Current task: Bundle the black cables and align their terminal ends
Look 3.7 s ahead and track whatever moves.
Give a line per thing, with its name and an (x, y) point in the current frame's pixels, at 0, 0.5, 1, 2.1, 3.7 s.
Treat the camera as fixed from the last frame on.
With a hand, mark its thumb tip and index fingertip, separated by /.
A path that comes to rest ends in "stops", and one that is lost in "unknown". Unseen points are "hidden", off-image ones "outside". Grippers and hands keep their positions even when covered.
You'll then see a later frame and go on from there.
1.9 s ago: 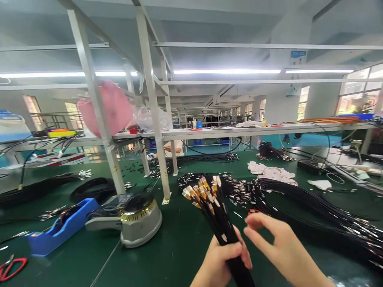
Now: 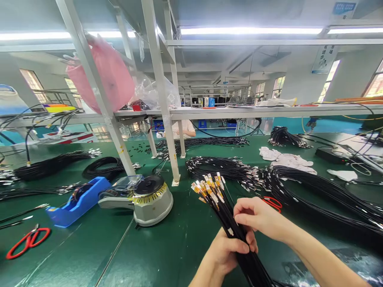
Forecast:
bundle of black cables with metal terminals: (232, 227) (231, 227) (234, 224) outside outside
left hand: (247, 254)/(249, 239) (252, 256)/(250, 247) (253, 234)/(247, 224) outside/(372, 248) unknown
right hand: (237, 218)/(238, 222) (239, 215)/(239, 225) (233, 190)/(226, 192) outside outside

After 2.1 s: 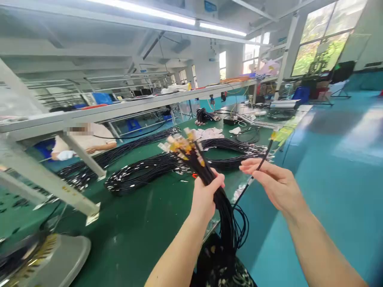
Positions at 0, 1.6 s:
bundle of black cables with metal terminals: (223, 206) (233, 147)
left hand: (223, 175)/(218, 175) (283, 103)/(295, 114)
right hand: (255, 168)/(251, 168) (319, 210)/(313, 206)

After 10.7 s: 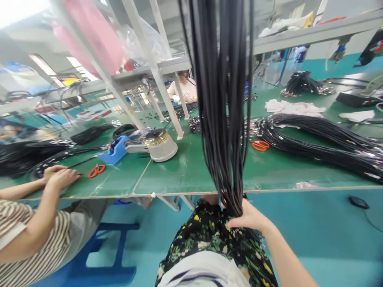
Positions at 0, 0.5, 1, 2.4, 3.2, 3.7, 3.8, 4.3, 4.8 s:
bundle of black cables with metal terminals: (221, 104) (183, 111) (107, 156) (137, 167) (127, 178) stops
right hand: (231, 222)/(225, 203) (246, 224)/(239, 217) (187, 197)/(183, 198) unknown

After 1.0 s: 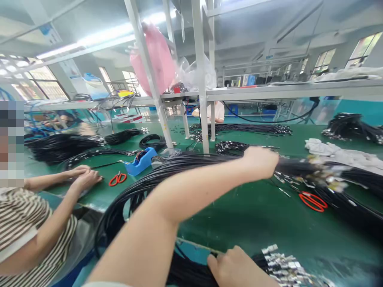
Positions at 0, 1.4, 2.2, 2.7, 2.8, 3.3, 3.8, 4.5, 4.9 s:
bundle of black cables with metal terminals: (144, 185) (164, 198) (150, 209) stops
single black cable: hidden hidden hidden hidden hidden (226, 208) (228, 209) (228, 209) (198, 210)
left hand: (264, 173)/(262, 167) (236, 219)/(233, 206) (207, 254)/(207, 222) (225, 214)/(224, 214) (226, 217)/(223, 214) (226, 209)/(225, 220) (227, 208)/(227, 219) (227, 209)/(227, 219) (197, 189)/(202, 195)

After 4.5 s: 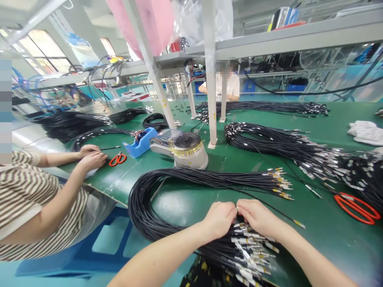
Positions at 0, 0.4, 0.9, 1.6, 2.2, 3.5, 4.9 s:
single black cable: (236, 209) (197, 209) (186, 208) (202, 203) stops
single black cable: hidden hidden hidden hidden hidden (248, 205) (175, 209)
left hand: (234, 208)/(233, 221) (197, 183)/(203, 190) (181, 192)/(186, 187) (225, 219)/(231, 204) (233, 222)/(233, 226) (247, 204)/(245, 215) (154, 194)/(154, 192)
right hand: (238, 206)/(244, 219) (234, 237)/(228, 223) (240, 254)/(231, 233) (248, 247)/(244, 238) (258, 225)/(251, 232) (251, 203)/(258, 216) unknown

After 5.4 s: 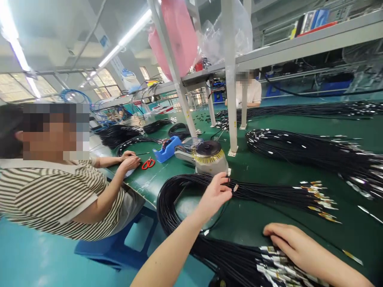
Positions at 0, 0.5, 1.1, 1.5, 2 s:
single black cable: (215, 214) (230, 211) stops
left hand: (229, 193)/(227, 175) (263, 246)/(259, 254) (258, 235)/(255, 247) (258, 237)/(258, 247) (258, 237)/(260, 249)
right hand: (271, 235)/(265, 239) (270, 235)/(275, 248) (266, 230)/(275, 246) (265, 233)/(272, 250) (266, 235)/(271, 252)

